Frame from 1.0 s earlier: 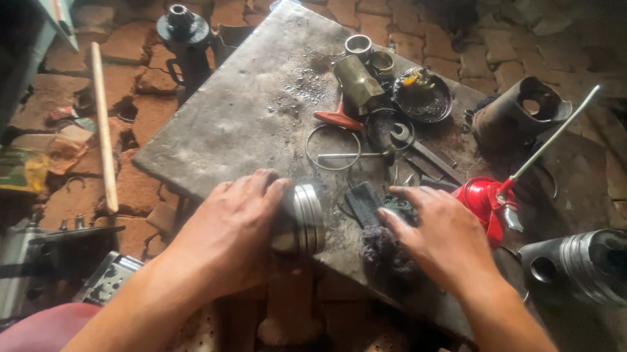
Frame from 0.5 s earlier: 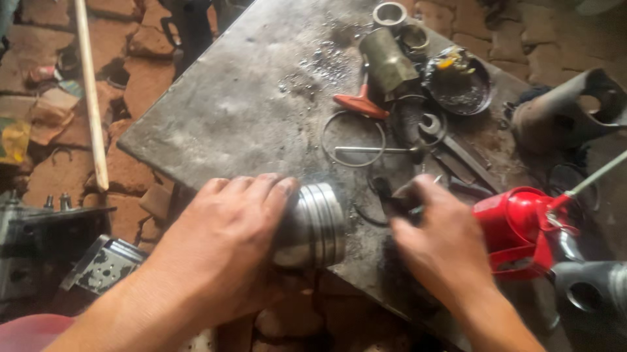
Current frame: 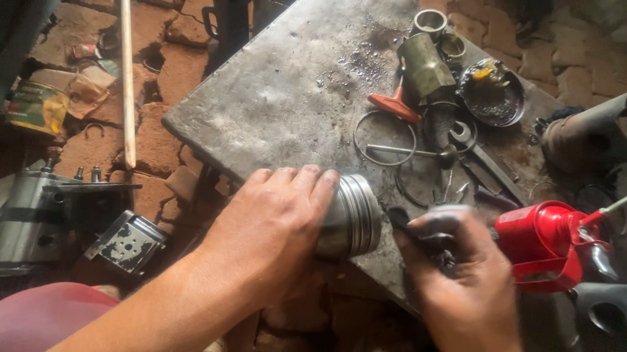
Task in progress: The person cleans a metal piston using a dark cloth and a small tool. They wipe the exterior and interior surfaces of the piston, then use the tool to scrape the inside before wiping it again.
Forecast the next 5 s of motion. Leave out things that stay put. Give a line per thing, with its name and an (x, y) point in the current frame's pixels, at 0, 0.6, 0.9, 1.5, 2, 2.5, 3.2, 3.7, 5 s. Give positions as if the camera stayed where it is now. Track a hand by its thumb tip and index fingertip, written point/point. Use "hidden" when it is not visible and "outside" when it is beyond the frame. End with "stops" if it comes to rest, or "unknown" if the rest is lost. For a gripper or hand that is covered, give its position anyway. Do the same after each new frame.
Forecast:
small dark abrasive block tool: (419, 235) (387, 230) (404, 250) (394, 246) (394, 229) (388, 231) (384, 224) (381, 244) (381, 248)
left hand: (308, 257)/(324, 175) (314, 262)/(327, 181) (327, 276)/(330, 177) (315, 260)/(332, 177) (309, 246)/(327, 184) (315, 261)/(327, 178) (322, 273)/(333, 174) (316, 268)/(330, 183) (316, 265)/(327, 185)
right hand: (400, 238)/(415, 230) (368, 229)/(379, 227) (380, 241)/(398, 232) (372, 241)/(387, 237) (372, 228)/(381, 221) (376, 223)/(388, 202) (382, 242)/(370, 205) (378, 258)/(365, 221) (378, 269)/(369, 224)

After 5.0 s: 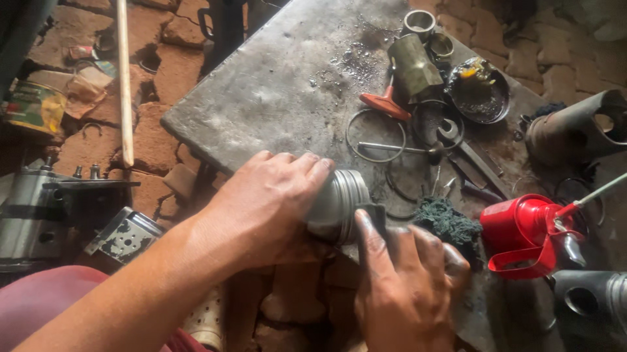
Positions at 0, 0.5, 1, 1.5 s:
small dark abrasive block tool: (372, 231) (368, 213) (372, 198) (376, 196)
left hand: (312, 250)/(321, 174) (312, 247)/(315, 164) (306, 241)/(317, 168) (311, 251)/(316, 162)
right hand: (370, 250)/(360, 207) (369, 239)/(358, 196) (371, 227)/(362, 185) (370, 219)/(364, 182)

